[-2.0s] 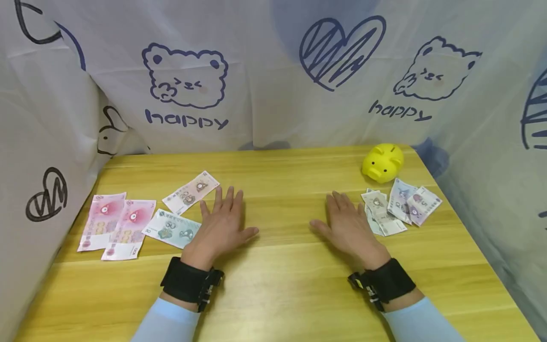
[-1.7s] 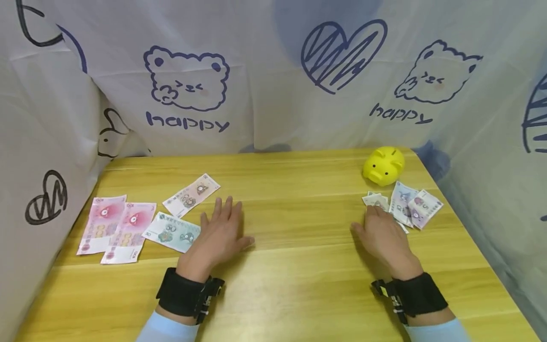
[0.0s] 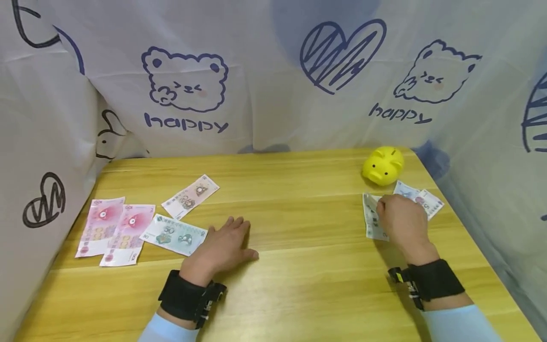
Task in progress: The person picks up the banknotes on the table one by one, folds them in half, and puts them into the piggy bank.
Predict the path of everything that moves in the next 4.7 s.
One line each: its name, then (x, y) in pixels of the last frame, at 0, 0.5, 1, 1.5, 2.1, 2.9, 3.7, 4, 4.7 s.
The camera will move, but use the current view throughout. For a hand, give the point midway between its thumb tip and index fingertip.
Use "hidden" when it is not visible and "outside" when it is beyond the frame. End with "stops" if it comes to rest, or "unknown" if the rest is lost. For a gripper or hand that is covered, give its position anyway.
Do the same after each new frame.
beige 1-yuan banknote: (336, 201) (295, 193) (269, 201) (272, 226) (251, 210) (266, 199) (273, 214) (271, 214) (270, 222)
left hand: (252, 233) (276, 208) (263, 203) (263, 208) (235, 188) (254, 199) (255, 197) (259, 199) (262, 203)
right hand: (373, 207) (302, 188) (268, 204) (265, 213) (266, 223) (278, 199) (281, 199) (281, 197) (273, 206)

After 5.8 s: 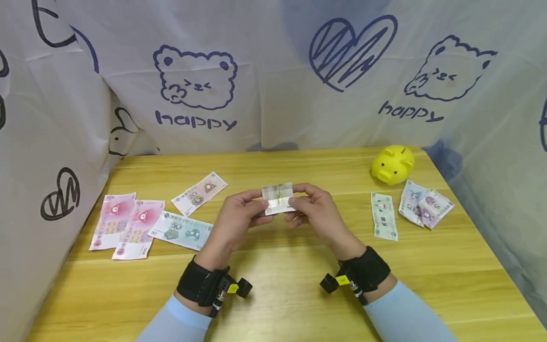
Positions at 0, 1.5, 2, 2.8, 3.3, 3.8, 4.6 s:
beige 1-yuan banknote: (278, 199) (279, 211) (275, 208) (277, 201) (278, 200) (277, 200) (275, 206)
right hand: (286, 195) (283, 205) (277, 210) (283, 202) (284, 198) (286, 193) (281, 199)

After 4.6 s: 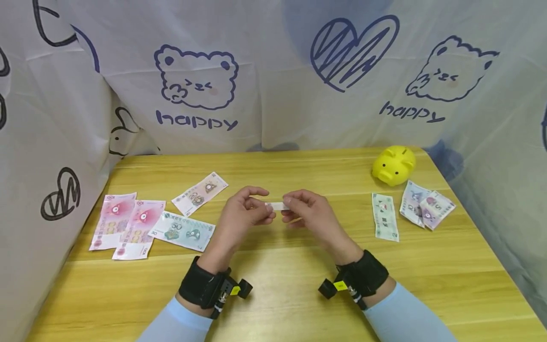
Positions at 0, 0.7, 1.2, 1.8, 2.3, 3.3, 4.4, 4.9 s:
beige 1-yuan banknote: (276, 206) (280, 208) (279, 203) (272, 200) (272, 202) (271, 202) (271, 191) (285, 183)
yellow piggy bank: (393, 165) (393, 165) (393, 165) (393, 164) (398, 163) (323, 169) (295, 170) (295, 170)
left hand: (268, 199) (272, 205) (270, 202) (261, 198) (261, 199) (261, 199) (262, 191) (273, 187)
right hand: (282, 199) (282, 205) (310, 183) (383, 151) (390, 156) (315, 167) (283, 176) (284, 178)

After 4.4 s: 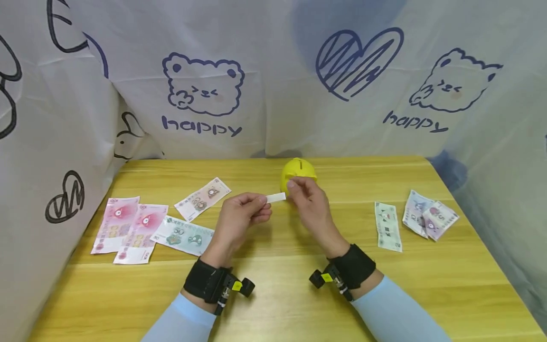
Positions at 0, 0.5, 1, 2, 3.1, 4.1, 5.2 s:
beige 1-yuan banknote: (274, 198) (288, 189) (318, 150) (310, 150) hidden hidden hidden
small green 2-yuan banknote: (388, 226) (388, 226) (388, 226) (388, 226) (388, 226) (388, 226) (339, 211)
left hand: (266, 197) (276, 193) (288, 168) (295, 175) (296, 176) (294, 175) (280, 196)
right hand: (287, 183) (288, 184) (313, 148) (304, 149) (299, 163) (312, 173) (314, 210)

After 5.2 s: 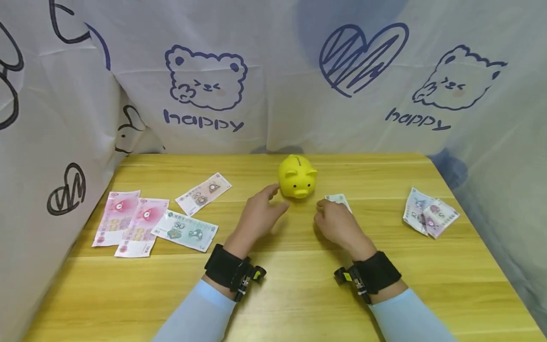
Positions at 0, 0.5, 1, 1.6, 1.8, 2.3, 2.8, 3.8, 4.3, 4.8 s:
small green 2-yuan banknote: (341, 207) (340, 216) (328, 228) (291, 220) (286, 222) (283, 201) (286, 195) (286, 206) (288, 213) (290, 217)
left hand: (282, 192) (278, 211) (278, 214) (286, 214) (279, 213) (261, 192) (262, 196) (272, 197) (274, 194) (281, 203)
right hand: (315, 206) (332, 199) (319, 213) (290, 206) (294, 208) (302, 197) (306, 191) (296, 198) stops

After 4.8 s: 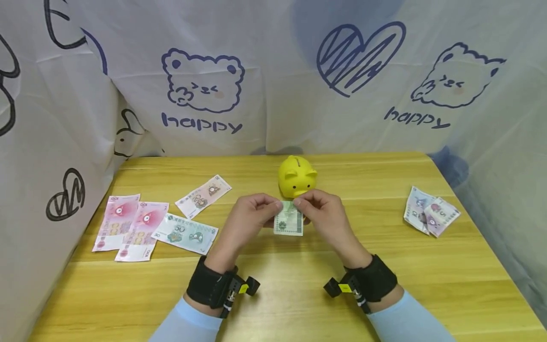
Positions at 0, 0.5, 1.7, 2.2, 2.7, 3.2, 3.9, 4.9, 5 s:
small green 2-yuan banknote: (289, 219) (279, 209) (283, 203) (284, 207) (283, 207) (287, 210) (287, 200) (285, 206) (287, 206)
left hand: (280, 204) (273, 195) (274, 199) (272, 199) (272, 196) (279, 202) (275, 195) (281, 201) (284, 203)
right hand: (292, 201) (280, 212) (291, 198) (291, 203) (290, 198) (285, 209) (292, 197) (289, 201) (288, 205)

